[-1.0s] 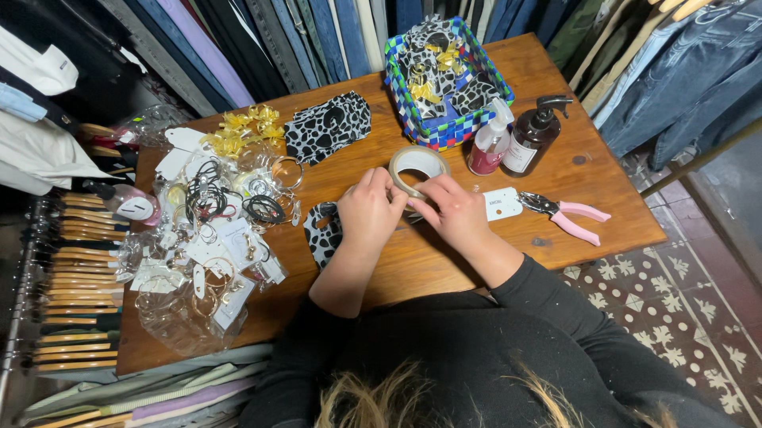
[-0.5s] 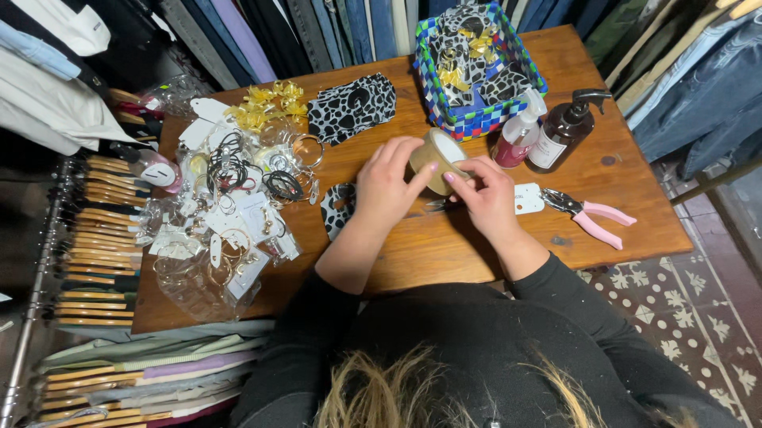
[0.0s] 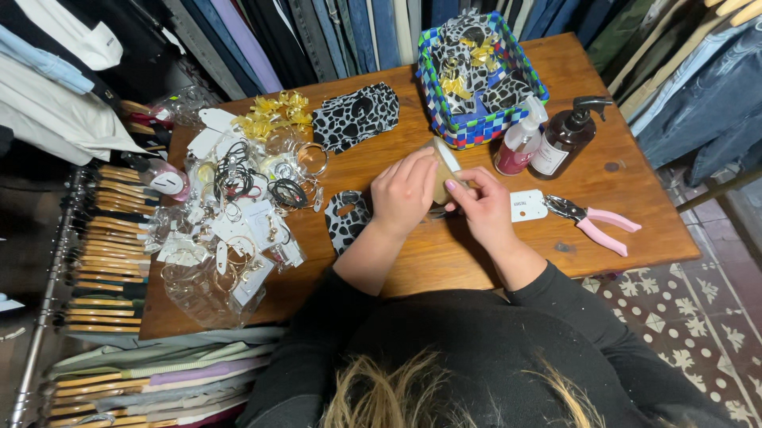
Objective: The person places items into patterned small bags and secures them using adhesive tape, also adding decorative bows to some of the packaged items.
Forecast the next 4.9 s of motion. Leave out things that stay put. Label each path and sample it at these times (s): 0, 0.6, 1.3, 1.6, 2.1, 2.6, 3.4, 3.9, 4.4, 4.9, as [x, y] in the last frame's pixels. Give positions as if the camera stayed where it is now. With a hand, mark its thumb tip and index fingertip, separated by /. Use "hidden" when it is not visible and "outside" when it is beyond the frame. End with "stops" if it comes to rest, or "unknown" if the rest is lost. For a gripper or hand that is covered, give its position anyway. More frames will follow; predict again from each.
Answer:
roll of clear adhesive tape: [438, 170] [412, 173] [431, 176] [433, 186] [427, 211] [430, 203] [430, 198] [424, 199] [420, 195] [432, 192]
small blue-handled scissors: [439, 213] [452, 209] [465, 186] [466, 192] [458, 224] [472, 167] [456, 154] [456, 154] [450, 170] [465, 158]
small piece of clear tape: hidden hidden hidden hidden hidden hidden hidden hidden [434, 140] [421, 200]
left hand: [435, 161]/[436, 160] [418, 148]/[414, 148] [427, 152]/[426, 154] [414, 147]/[413, 150] [402, 132]/[396, 135] [430, 151]/[427, 151] [435, 153]/[428, 153] [434, 149]/[427, 151] [435, 134]/[434, 137] [422, 212]/[424, 210]
right hand: [451, 182]/[450, 177] [465, 213]/[456, 190] [443, 200]/[451, 174] [439, 204]/[445, 190] [435, 240]/[443, 226] [462, 174]/[470, 162] [447, 166]/[460, 155] [446, 165]/[455, 161] [420, 186]/[432, 167] [440, 170]/[443, 160]

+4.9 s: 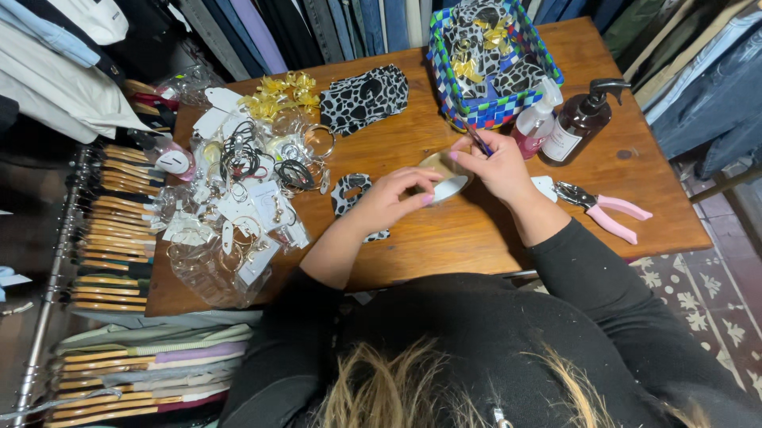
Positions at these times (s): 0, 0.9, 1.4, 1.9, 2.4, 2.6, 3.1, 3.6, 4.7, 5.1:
small blue-handled scissors: [479, 141] [464, 188] [474, 156] [457, 169] hidden hidden hidden hidden [448, 236] [448, 236]
small piece of clear tape: [431, 184] [431, 201] [409, 186] [394, 163] [450, 223] [454, 237] [440, 226] [442, 208] [436, 211] [430, 206]
left hand: [432, 197]/[433, 195] [438, 214]/[436, 195] [406, 184]/[409, 172] [397, 162]/[387, 145] [451, 233]/[420, 187] [455, 248]/[426, 203] [434, 227]/[418, 183] [440, 216]/[441, 196] [437, 215]/[425, 182] [428, 199]/[429, 174]
right hand: [451, 155]/[454, 145] [464, 196]/[453, 170] [465, 163]/[461, 143] [463, 181]/[470, 166] [457, 210]/[427, 226] [462, 212]/[440, 224] [450, 223]/[444, 215] [450, 207]/[447, 208] [437, 205]/[456, 210] [441, 211]/[456, 218]

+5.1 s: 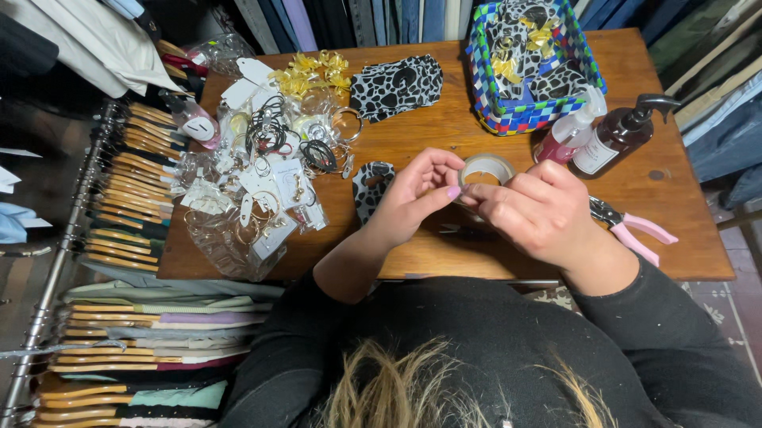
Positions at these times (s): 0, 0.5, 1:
small piece of clear tape: [461, 196] [455, 192] [429, 199]
left hand: [458, 189]/[462, 164] [455, 196]/[472, 176] [379, 177]/[404, 169]
right hand: [475, 202]/[488, 211] [474, 204]/[466, 195] [431, 200]/[438, 197]

